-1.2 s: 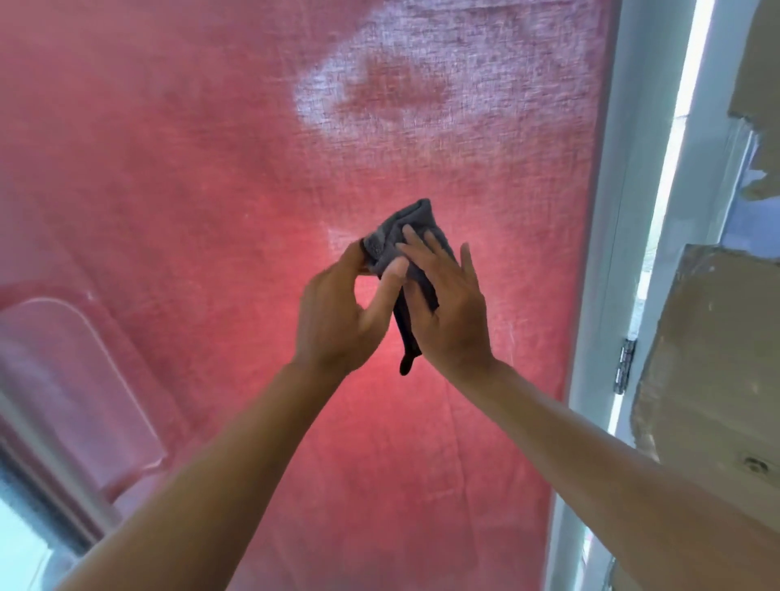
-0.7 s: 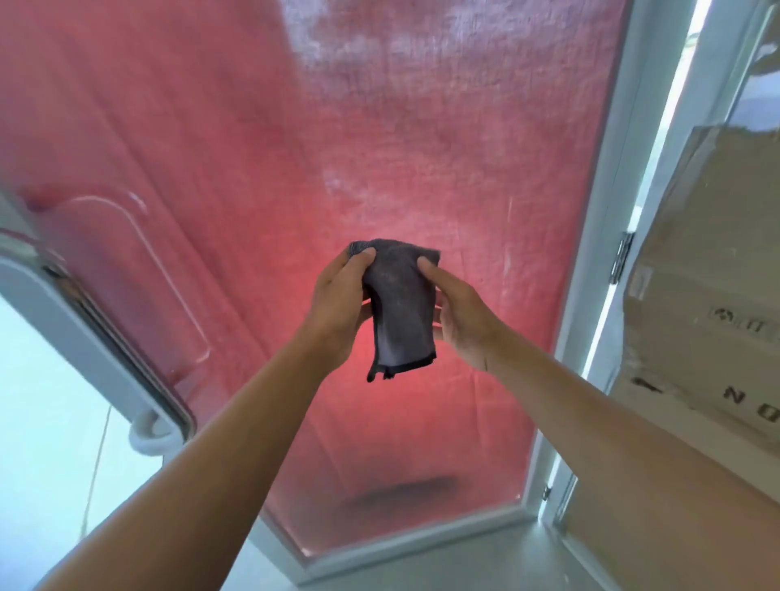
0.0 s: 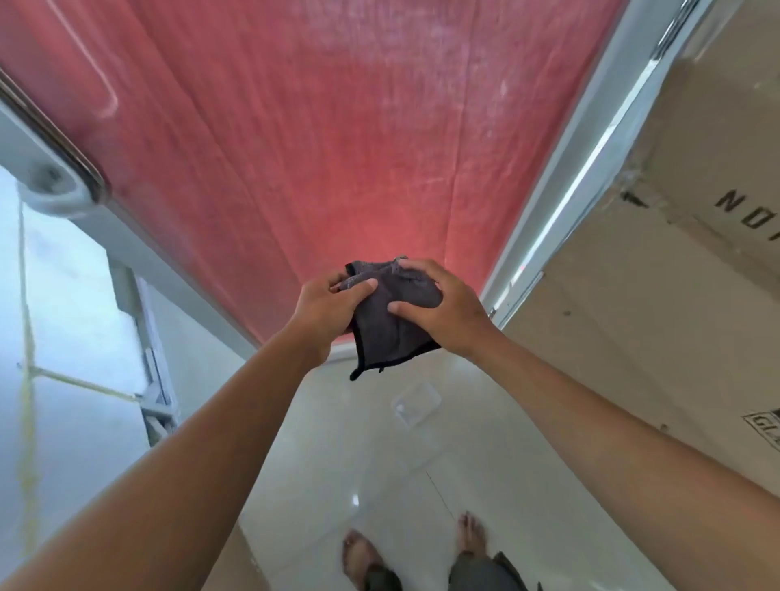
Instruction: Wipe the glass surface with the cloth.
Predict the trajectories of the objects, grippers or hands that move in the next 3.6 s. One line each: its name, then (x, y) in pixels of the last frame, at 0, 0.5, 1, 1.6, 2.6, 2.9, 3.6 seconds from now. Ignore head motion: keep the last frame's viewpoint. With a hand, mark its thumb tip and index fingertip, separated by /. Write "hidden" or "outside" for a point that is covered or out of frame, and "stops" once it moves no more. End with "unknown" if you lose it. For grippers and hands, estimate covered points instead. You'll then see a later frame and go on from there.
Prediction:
dark grey cloth with black trim: (390, 314) (447, 374) (436, 394) (421, 400) (418, 408) (417, 404) (424, 404)
left hand: (374, 286)/(372, 284) (431, 361)/(429, 357) (416, 384)/(421, 375) (421, 412)/(403, 380) (416, 424)/(399, 394) (416, 425)/(399, 394) (413, 385)/(405, 359)
right hand: (388, 309)/(395, 266) (435, 379)/(439, 362) (435, 387)/(436, 386) (420, 392)/(420, 390) (422, 398)/(420, 393) (421, 406)/(419, 394) (423, 376)/(420, 363)

